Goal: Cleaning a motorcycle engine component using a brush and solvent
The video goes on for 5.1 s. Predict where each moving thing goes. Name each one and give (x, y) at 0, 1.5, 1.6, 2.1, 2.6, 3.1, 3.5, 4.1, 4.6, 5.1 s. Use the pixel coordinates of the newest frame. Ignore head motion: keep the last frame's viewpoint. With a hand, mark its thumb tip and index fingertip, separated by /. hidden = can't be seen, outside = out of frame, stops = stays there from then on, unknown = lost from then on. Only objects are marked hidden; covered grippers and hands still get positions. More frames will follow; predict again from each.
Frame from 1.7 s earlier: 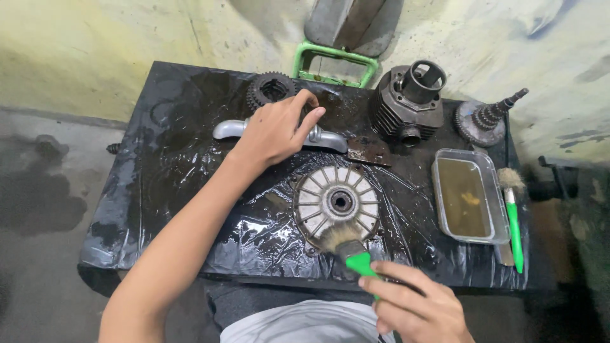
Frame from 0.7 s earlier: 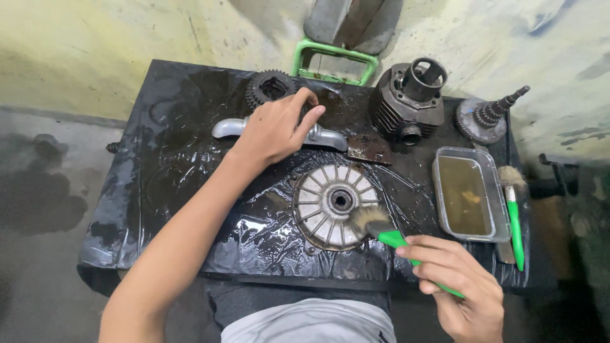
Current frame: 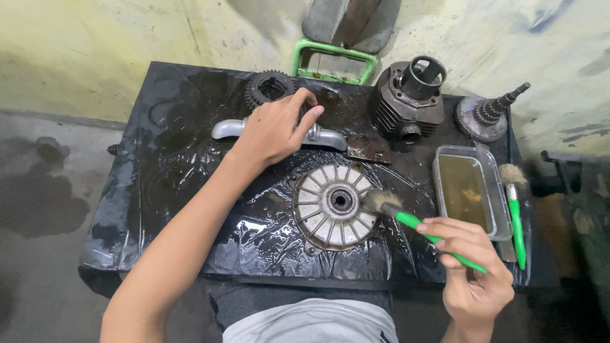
wide green-handled paintbrush: (420, 227) (415, 177) (400, 169) (409, 165) (409, 148) (405, 163) (409, 154) (401, 146) (403, 147) (397, 150)
left hand: (320, 110)/(310, 109) (321, 110)/(312, 108) (320, 111)/(316, 104) (323, 114)/(320, 108) (317, 101)/(312, 91) (321, 114)/(317, 104) stops
right hand: (447, 254)/(441, 248) (445, 159)/(438, 161) (412, 135)/(405, 141) (417, 127)/(406, 135) (416, 112)/(408, 121) (419, 126)/(413, 133) (433, 113)/(425, 120) (424, 111)/(421, 112) (429, 108)/(425, 111) (427, 106)/(418, 108)

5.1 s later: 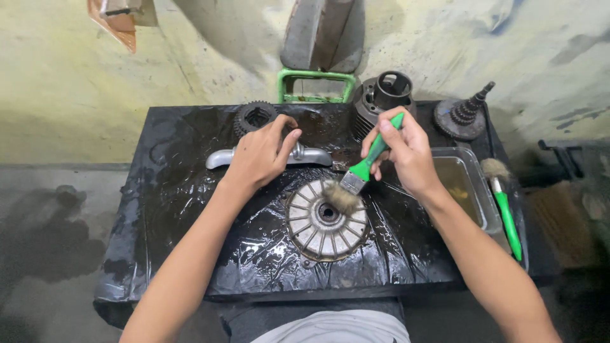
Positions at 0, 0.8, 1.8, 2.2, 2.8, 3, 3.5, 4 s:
wide green-handled paintbrush: (366, 163) (368, 167) (366, 180) (371, 171) (368, 169) (366, 167) (371, 157) (361, 153)
right hand: (384, 121)/(379, 123) (385, 125)/(379, 128) (378, 135)/(373, 139) (384, 128)/(378, 131) (384, 128)/(379, 131) (384, 127)/(378, 130) (390, 123)/(387, 126) (383, 129)/(382, 130)

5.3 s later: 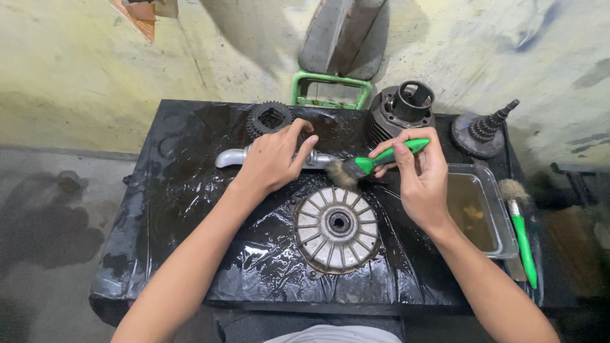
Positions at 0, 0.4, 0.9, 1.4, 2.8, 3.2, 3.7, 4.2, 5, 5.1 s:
wide green-handled paintbrush: (377, 160) (365, 170) (358, 170) (352, 178) (349, 185) (347, 183) (347, 197) (348, 197) (339, 200) (330, 201)
right hand: (403, 144)/(401, 143) (392, 148)/(387, 147) (385, 150)/(381, 151) (380, 158)/(372, 160) (375, 169)/(367, 171) (372, 174)/(362, 177) (371, 177)/(359, 181) (374, 180)/(361, 188) (363, 193)/(352, 198) (353, 199)/(343, 205)

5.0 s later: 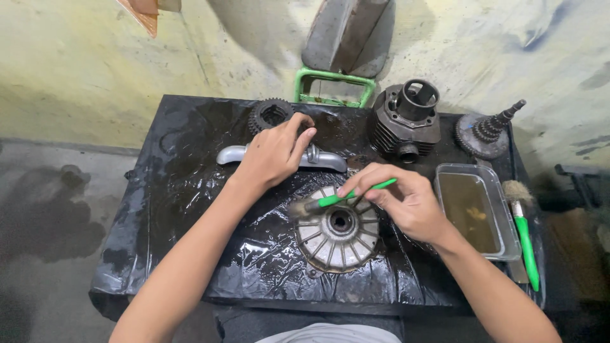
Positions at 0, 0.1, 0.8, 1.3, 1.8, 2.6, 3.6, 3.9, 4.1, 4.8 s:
wide green-handled paintbrush: (340, 198) (332, 199) (344, 189) (359, 183) (344, 180) (361, 170) (370, 180) (372, 177) (373, 172) (381, 179)
right hand: (365, 192)/(354, 197) (354, 197)/(344, 203) (367, 185)/(356, 190) (383, 170)/(372, 179) (365, 174)/(355, 181) (381, 161)/(371, 170) (390, 158)/(380, 170) (394, 155)/(383, 166) (393, 153)/(383, 166) (402, 149)/(393, 163)

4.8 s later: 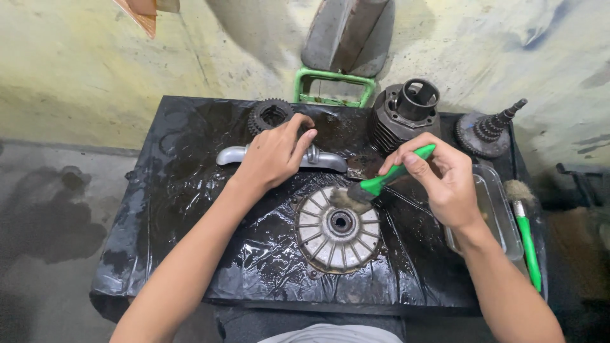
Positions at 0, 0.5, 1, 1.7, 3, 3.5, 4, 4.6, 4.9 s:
wide green-handled paintbrush: (382, 180) (386, 181) (393, 178) (396, 176) (421, 213) (403, 203) (401, 205) (391, 201) (391, 207)
right hand: (403, 150)/(395, 164) (406, 151)/(397, 165) (408, 150)/(399, 162) (414, 146)/(405, 160) (450, 207)/(438, 208) (412, 190)/(400, 193) (391, 182)/(386, 188) (394, 168)/(386, 178) (388, 170)/(381, 181)

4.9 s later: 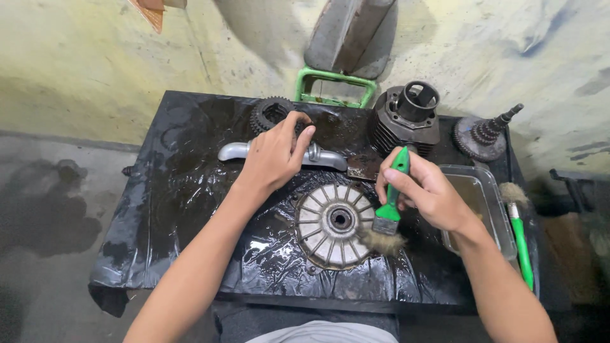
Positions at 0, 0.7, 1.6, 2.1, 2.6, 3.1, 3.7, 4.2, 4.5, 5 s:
wide green-handled paintbrush: (391, 204) (384, 203) (374, 229) (366, 223) (359, 216) (349, 212) (353, 197) (327, 220) (337, 200) (344, 201)
right hand: (389, 168)/(382, 178) (385, 169)/(379, 176) (369, 199)/(367, 209) (367, 194)/(363, 202) (368, 189)/(362, 195) (361, 193)/(355, 194) (369, 189)/(363, 189) (341, 220)/(334, 217) (352, 202)/(346, 198) (358, 198)/(352, 199)

